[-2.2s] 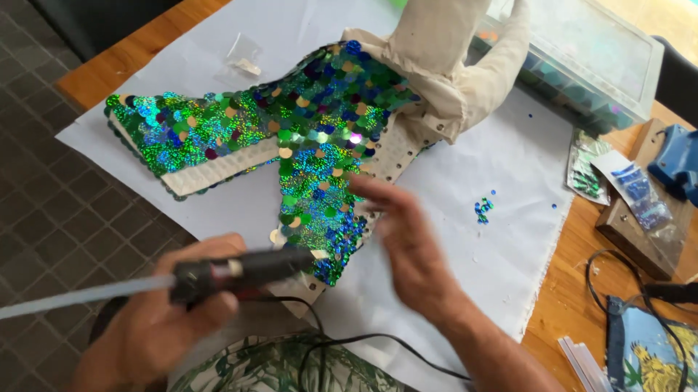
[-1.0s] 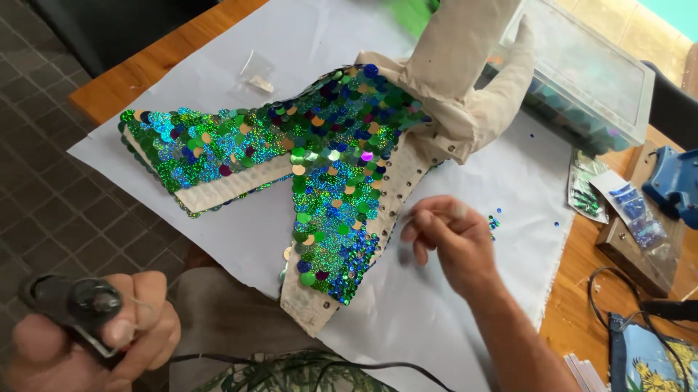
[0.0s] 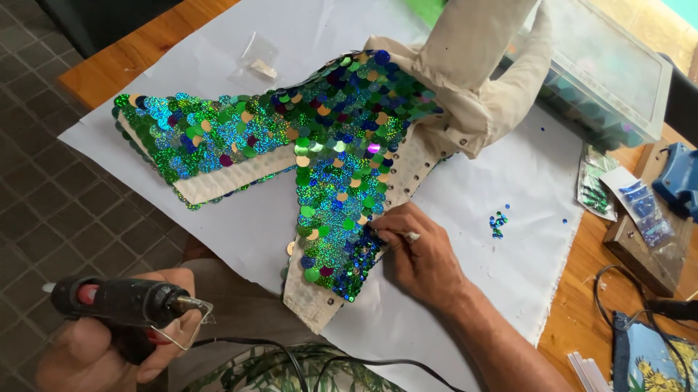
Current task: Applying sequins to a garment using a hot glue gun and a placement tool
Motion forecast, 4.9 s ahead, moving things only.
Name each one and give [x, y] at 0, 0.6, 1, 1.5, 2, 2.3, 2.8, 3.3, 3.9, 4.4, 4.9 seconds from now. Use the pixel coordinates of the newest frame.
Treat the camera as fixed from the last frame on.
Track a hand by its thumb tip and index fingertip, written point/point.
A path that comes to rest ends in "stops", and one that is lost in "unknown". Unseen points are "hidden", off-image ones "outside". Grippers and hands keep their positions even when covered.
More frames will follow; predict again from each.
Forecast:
black hot glue gun: [125, 305] [132, 307] [137, 306] [146, 307] [164, 303] [167, 300] stops
thin wooden sequin placement stick: [395, 231] [402, 225] [400, 231] [391, 232] [382, 234] [378, 232] [375, 230] stops
left hand: [92, 318]/[191, 282] [99, 316]/[184, 326] [103, 322]/[195, 300] [115, 325]/[195, 324] [140, 318]/[211, 268] [144, 315]/[214, 268] stops
right hand: [387, 229]/[374, 224] [393, 224]/[380, 220] [389, 230]/[376, 226] [415, 244]/[415, 207] [390, 244]/[390, 234] [387, 244]/[385, 231] [384, 238]/[385, 230] [383, 239]/[384, 231] [385, 246]/[382, 231] stops

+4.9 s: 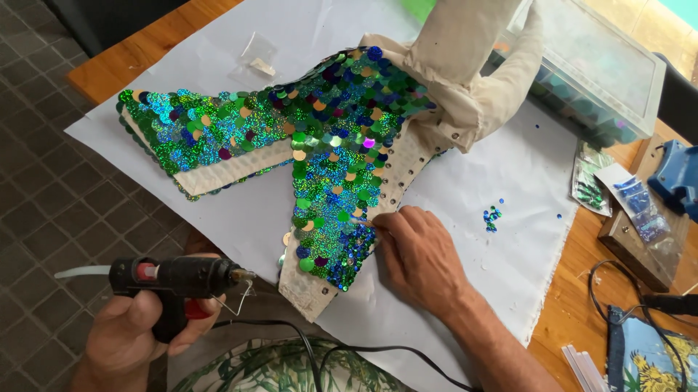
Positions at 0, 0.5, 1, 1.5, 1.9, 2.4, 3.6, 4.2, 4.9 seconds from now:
black hot glue gun: [172, 280] [174, 279] [175, 280] [170, 280] [174, 280] [179, 277] [184, 278] [180, 276] [189, 272]
thin wooden sequin placement stick: [366, 222] [360, 230] [363, 227] [360, 228] [364, 235] [364, 228] [326, 252] [334, 249] [342, 235]
left hand: [148, 293]/[212, 256] [149, 295]/[215, 258] [151, 291]/[214, 256] [146, 294]/[211, 256] [145, 297]/[215, 274] [149, 292]/[215, 278] [156, 296]/[224, 291] stops
right hand: [382, 235]/[377, 225] [376, 241]/[369, 232] [374, 235]/[369, 227] [379, 235]/[369, 223] [379, 240]/[374, 232] [375, 238]/[372, 230] [338, 260]/[331, 254] [355, 253]/[341, 249] [352, 246]/[345, 235]

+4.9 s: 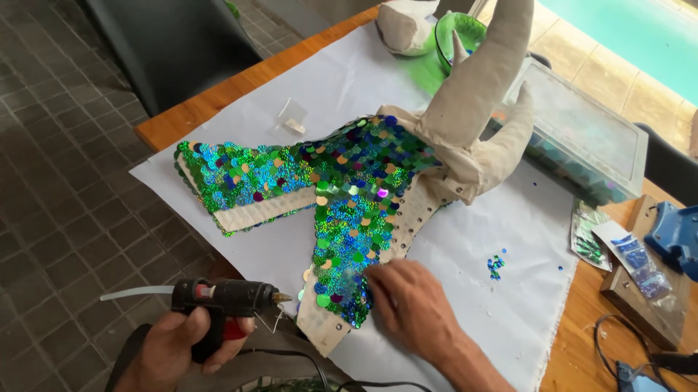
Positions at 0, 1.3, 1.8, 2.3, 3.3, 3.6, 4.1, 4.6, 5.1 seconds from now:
black hot glue gun: [224, 301] [230, 304] [233, 305] [235, 306] [235, 305] [237, 306] [238, 305] [232, 304] [231, 303]
thin wooden sequin placement stick: [361, 273] [395, 276] [389, 284] [383, 295] [381, 285] [375, 288] [380, 277] [383, 288] [388, 295]
left hand: [200, 313]/[250, 323] [206, 315]/[254, 309] [210, 317]/[258, 321] [212, 322]/[258, 324] [210, 317]/[255, 304] [214, 320]/[261, 324] [216, 319]/[256, 315] [211, 314]/[256, 300] [209, 316]/[256, 319]
right hand: [370, 284]/[364, 273] [414, 294]/[407, 277] [409, 298]/[397, 276] [400, 307]/[391, 297] [400, 298]/[390, 284] [390, 300]/[385, 290] [395, 293]/[392, 280] [401, 297]/[394, 291] [399, 303]/[394, 299]

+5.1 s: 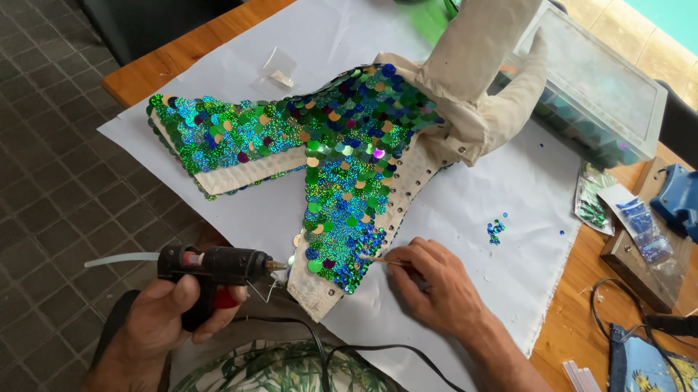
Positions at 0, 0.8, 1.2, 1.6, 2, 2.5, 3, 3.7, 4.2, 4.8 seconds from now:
thin wooden sequin placement stick: [380, 259] [373, 249] [367, 249] [367, 255] [371, 245] [372, 255] [371, 258] [375, 254] [377, 258] [377, 263]
left hand: [187, 282]/[241, 284] [192, 282]/[244, 281] [194, 284]/[244, 278] [191, 282]/[239, 277] [192, 282]/[239, 273] [193, 283]/[240, 280] [191, 283]/[241, 278] [191, 281]/[241, 275] stops
right hand: [391, 267]/[386, 262] [390, 259]/[381, 245] [386, 261]/[379, 242] [382, 267]/[376, 254] [386, 260]/[379, 244] [386, 266]/[382, 251] [389, 269]/[380, 255] [391, 264]/[385, 257] [392, 268]/[387, 260] [389, 269]/[383, 263]

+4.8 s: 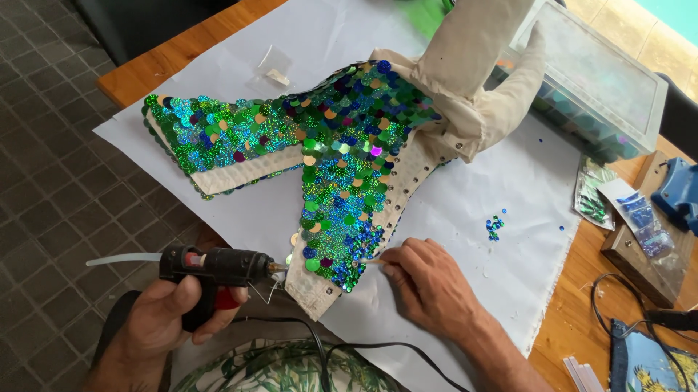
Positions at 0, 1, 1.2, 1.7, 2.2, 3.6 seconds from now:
right hand: [386, 268]/[380, 261] [383, 265]/[380, 256] [384, 262]/[378, 253] [385, 262]/[379, 246] [395, 264]/[385, 255] [394, 258]/[381, 251]

